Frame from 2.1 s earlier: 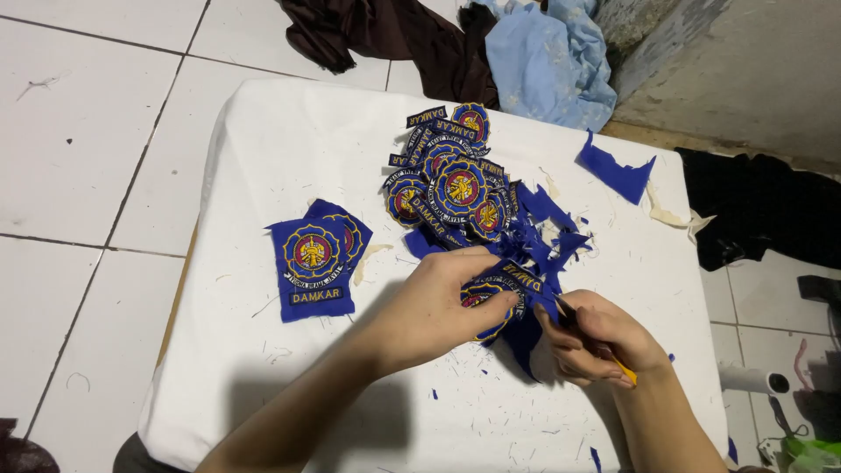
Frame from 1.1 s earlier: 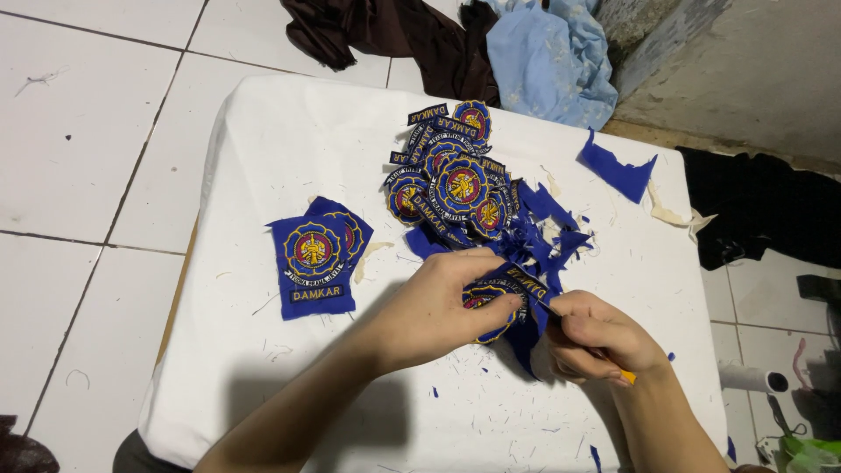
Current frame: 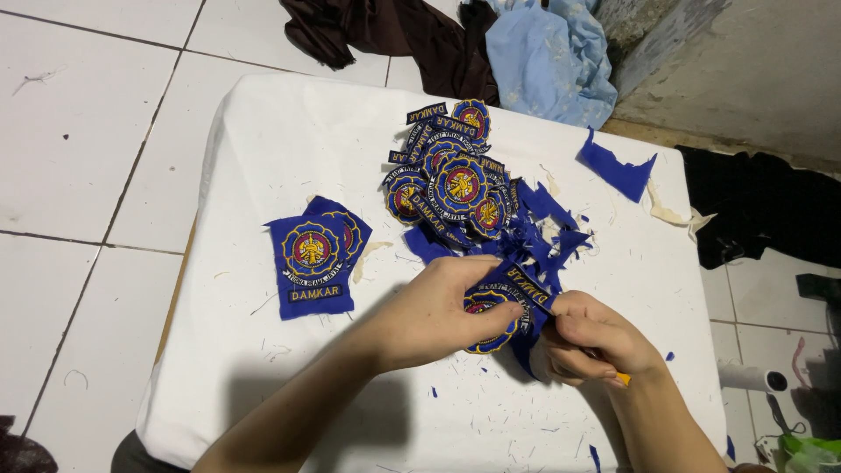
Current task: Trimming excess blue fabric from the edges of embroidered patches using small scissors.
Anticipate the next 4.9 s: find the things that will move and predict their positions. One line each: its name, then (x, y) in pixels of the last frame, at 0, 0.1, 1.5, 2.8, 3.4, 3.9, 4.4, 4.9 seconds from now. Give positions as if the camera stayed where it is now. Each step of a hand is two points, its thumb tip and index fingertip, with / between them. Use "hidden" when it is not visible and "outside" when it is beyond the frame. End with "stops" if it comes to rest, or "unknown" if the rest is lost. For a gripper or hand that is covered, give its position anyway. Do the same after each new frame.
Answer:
embroidered blue DAMKAR patch: (505, 306) (505, 306) (501, 301) (491, 280) (508, 297) (507, 299) (504, 298) (495, 288)
small yellow-handled scissors: (582, 343) (582, 343) (567, 305) (545, 313) (547, 319) (546, 317) (546, 314) (566, 296)
left hand: (512, 307)/(526, 298) (512, 309)/(526, 300) (511, 302)/(523, 278) (502, 259)/(515, 250) (517, 286)/(522, 286) (518, 285)/(527, 284) (517, 280)/(530, 276) (505, 268)/(508, 261)
right hand: (555, 316)/(560, 358) (553, 318)/(557, 360) (540, 311)/(544, 333) (541, 316)/(518, 325) (523, 323)/(511, 309) (524, 319)/(518, 322) (521, 322)/(514, 314) (548, 294)/(537, 293)

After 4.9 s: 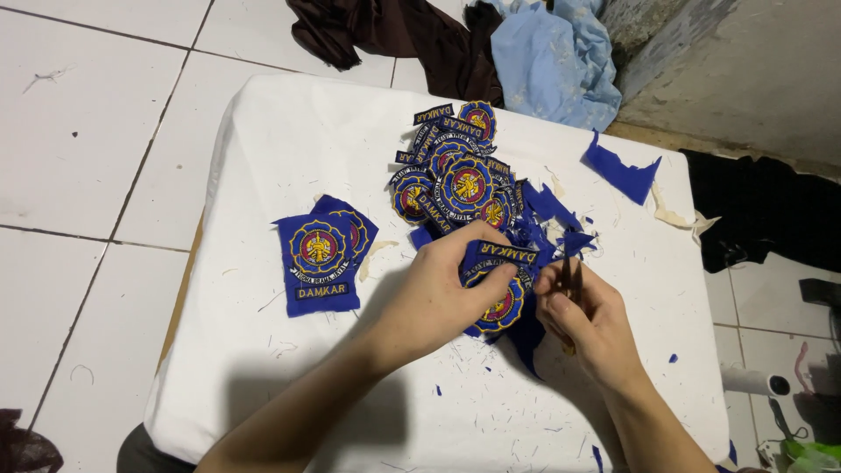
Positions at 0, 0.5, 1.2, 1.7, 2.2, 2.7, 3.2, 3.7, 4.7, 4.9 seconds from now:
embroidered blue DAMKAR patch: (499, 286) (503, 306) (507, 320) (507, 324) (505, 305) (506, 302) (506, 321) (504, 324) (512, 275) (524, 252)
small yellow-handled scissors: (569, 296) (554, 287) (552, 309) (550, 308) (562, 284) (557, 289) (547, 298) (549, 302) (569, 289) (578, 291)
left hand: (509, 267)/(512, 260) (509, 277)/(515, 260) (523, 277)/(529, 277) (524, 281)/(530, 278) (509, 261)/(519, 258) (509, 257)/(517, 254) (524, 275)/(535, 270) (527, 281)/(540, 277) (496, 247)/(509, 233) (511, 255)/(479, 224)
right hand: (552, 294)/(540, 292) (539, 283)/(535, 269) (531, 310)/(526, 301) (534, 312)/(534, 310) (549, 291)/(541, 295) (541, 299)/(531, 294) (529, 307)/(532, 305) (535, 306)/(530, 311) (529, 288)/(533, 279) (548, 283)/(559, 275)

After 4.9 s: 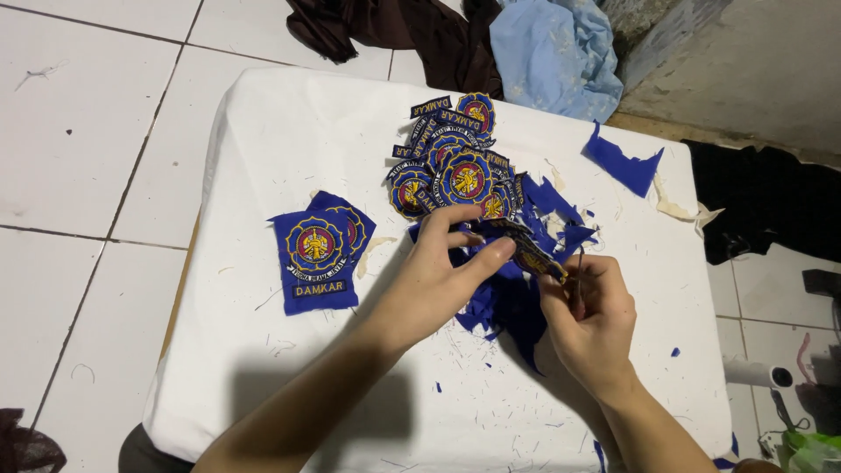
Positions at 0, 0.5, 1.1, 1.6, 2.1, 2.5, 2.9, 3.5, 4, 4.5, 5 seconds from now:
embroidered blue DAMKAR patch: (523, 247) (519, 263) (514, 259) (501, 241) (501, 238) (501, 241) (503, 245) (507, 250) stops
small yellow-handled scissors: (578, 286) (542, 298) (581, 279) (570, 288) (547, 302) (545, 299) (547, 296) (552, 290) (559, 290) (557, 293) (565, 308)
left hand: (510, 251)/(477, 219) (527, 264)/(518, 238) (533, 265)/(529, 248) (520, 257)/(518, 268) (525, 261)/(530, 252) (528, 262)/(532, 253) (529, 267)/(532, 258) (532, 269)/(538, 251) (536, 273)/(542, 252) (536, 273)/(542, 245) (537, 273)/(530, 270)
right hand: (548, 279)/(559, 271) (512, 296)/(523, 284) (548, 279)/(546, 268) (558, 288)/(543, 291) (528, 306)/(537, 318) (534, 301)/(546, 323) (536, 299)/(543, 319) (541, 291)/(545, 311) (546, 293)/(541, 308) (548, 295)/(540, 312) (553, 296)/(556, 332)

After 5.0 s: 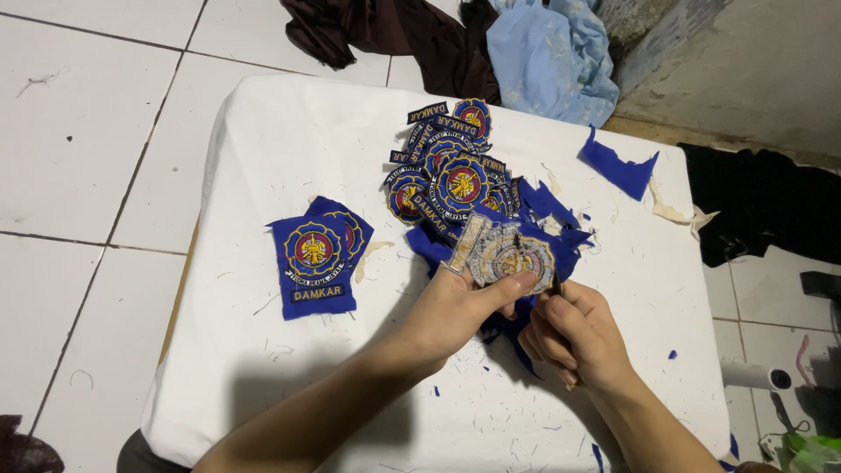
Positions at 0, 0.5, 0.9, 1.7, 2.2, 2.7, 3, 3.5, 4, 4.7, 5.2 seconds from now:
small yellow-handled scissors: (559, 309) (560, 309) (557, 308) (559, 299) (562, 299) (561, 303) (558, 306) (554, 297) (554, 295) (578, 289) (563, 289)
left hand: (531, 275)/(523, 272) (530, 276)/(539, 252) (531, 273)/(540, 257) (531, 276)/(541, 265) (531, 272)/(537, 262) (530, 272)/(537, 258) (527, 270)/(535, 259) (527, 268)/(537, 252) (528, 271)/(536, 242) (523, 270)/(532, 254) (531, 287)/(528, 291)
right hand: (546, 297)/(549, 333) (546, 300)/(551, 329) (546, 302)/(547, 326) (546, 295)/(544, 322) (556, 288)/(564, 333) (551, 294)/(582, 346) (547, 294)/(575, 357) (543, 291)/(544, 325) (541, 289)/(537, 330) (590, 275)/(560, 303) (537, 292)/(542, 284)

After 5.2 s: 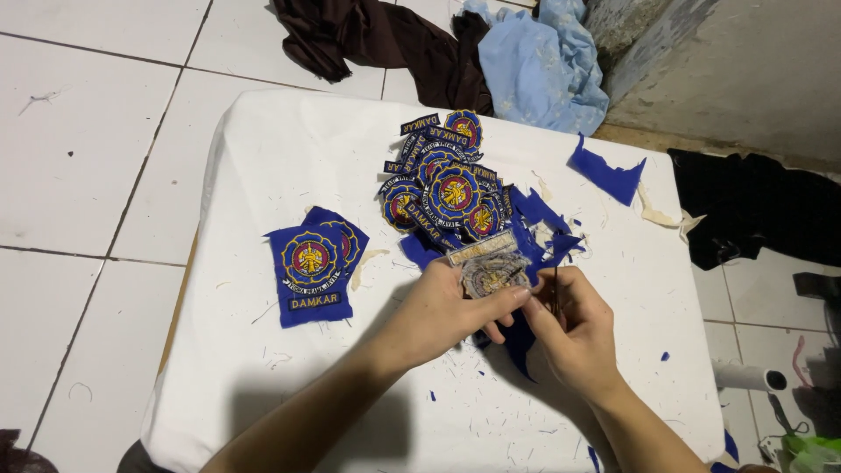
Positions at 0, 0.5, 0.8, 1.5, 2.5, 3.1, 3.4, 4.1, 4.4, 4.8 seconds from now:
embroidered blue DAMKAR patch: (491, 267) (482, 261) (488, 268) (492, 272) (498, 277) (498, 280) (456, 239) (496, 291) stops
small yellow-handled scissors: (556, 296) (538, 308) (539, 314) (538, 310) (537, 307) (539, 302) (529, 313) (563, 338) stops
left hand: (523, 294)/(521, 297) (502, 272)/(508, 281) (506, 283)/(505, 293) (512, 286)/(509, 296) (515, 275)/(529, 267) (522, 279)/(535, 273) (476, 235)/(485, 231) (511, 290)/(518, 283) stops
right hand: (530, 299)/(535, 291) (516, 312)/(531, 326) (520, 314)/(543, 332) (521, 309)/(524, 325) (522, 310)/(519, 323) (528, 304)/(521, 320) (525, 313)/(536, 336) (543, 316)/(551, 348) (543, 322)/(542, 351) (543, 320)/(535, 359)

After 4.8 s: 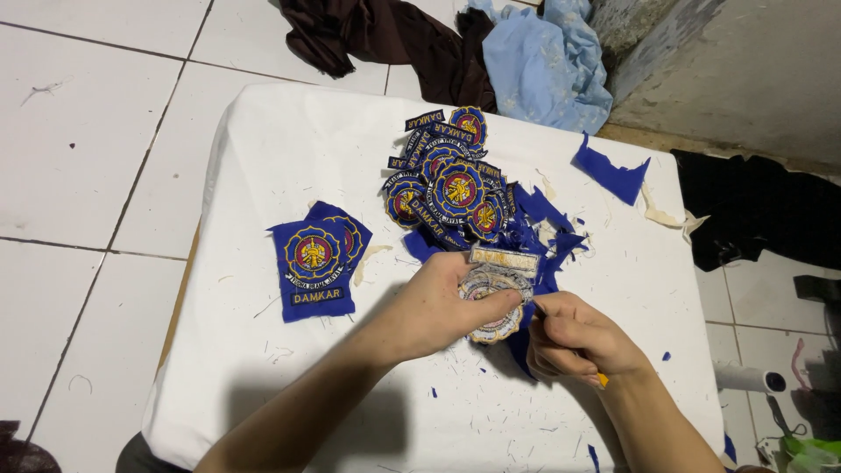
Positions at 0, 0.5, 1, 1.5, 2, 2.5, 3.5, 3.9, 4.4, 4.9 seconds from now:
small yellow-handled scissors: (565, 339) (563, 300) (537, 299) (538, 311) (535, 310) (534, 312) (531, 317) (533, 318) (535, 317) (543, 317)
left hand: (516, 294)/(521, 286) (511, 297)/(514, 273) (511, 278)/(520, 277) (513, 285)/(521, 275) (514, 290)/(524, 280) (518, 295)/(522, 291) (509, 304)/(507, 302) (511, 311)/(512, 308) (515, 302)/(508, 309) (528, 308)/(535, 292)
right hand: (544, 320)/(536, 359) (533, 300)/(519, 301) (535, 306)/(526, 312) (525, 314)/(537, 334) (524, 313)/(527, 330) (526, 316)/(527, 335) (525, 322)/(531, 340) (521, 321)/(547, 348) (523, 320)/(528, 345) (533, 317)/(538, 347)

